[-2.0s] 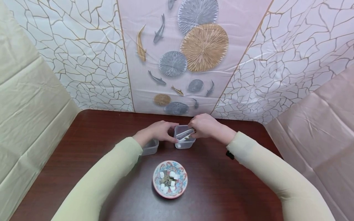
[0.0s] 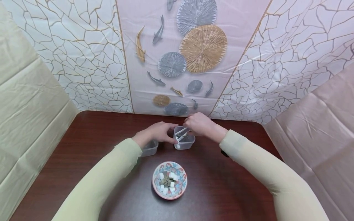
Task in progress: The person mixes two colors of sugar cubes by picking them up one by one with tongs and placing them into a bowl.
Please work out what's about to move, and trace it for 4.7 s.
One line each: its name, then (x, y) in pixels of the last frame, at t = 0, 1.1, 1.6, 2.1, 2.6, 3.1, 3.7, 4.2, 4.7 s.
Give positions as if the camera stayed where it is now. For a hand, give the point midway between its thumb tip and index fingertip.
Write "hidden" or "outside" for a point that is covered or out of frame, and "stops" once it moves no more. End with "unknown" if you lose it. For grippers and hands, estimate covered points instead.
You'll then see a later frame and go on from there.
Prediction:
metal tongs with white tips: (183, 134) (197, 136) (189, 163) (182, 172) (195, 144) (198, 131) (186, 135) (184, 136) (189, 132)
white sugar cube: (177, 139) (183, 141) (175, 169) (166, 185) stops
right hand: (192, 131) (206, 136) (200, 159) (193, 168) (203, 142) (206, 130) (198, 134) (194, 135) (201, 132)

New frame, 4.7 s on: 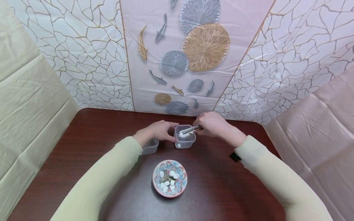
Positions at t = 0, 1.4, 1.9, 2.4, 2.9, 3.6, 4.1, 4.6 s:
metal tongs with white tips: (190, 131) (180, 173) (183, 165) (197, 144) (199, 130) (190, 135) (187, 136) (187, 134)
white sugar cube: (181, 134) (169, 180) stops
right hand: (201, 131) (191, 168) (194, 162) (207, 143) (210, 130) (201, 134) (198, 134) (198, 133)

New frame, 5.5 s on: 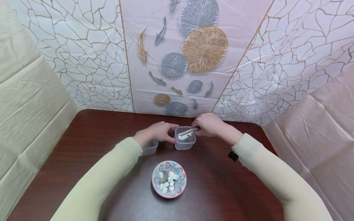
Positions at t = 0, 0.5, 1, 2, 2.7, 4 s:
metal tongs with white tips: (189, 133) (194, 139) (181, 163) (185, 164) (204, 146) (210, 138)
white sugar cube: (180, 138) (182, 143) (168, 169) (166, 173) stops
left hand: (182, 133) (182, 133) (182, 133) (181, 132) (166, 123) (127, 137)
right hand: (199, 132) (204, 138) (191, 159) (195, 160) (211, 146) (217, 142)

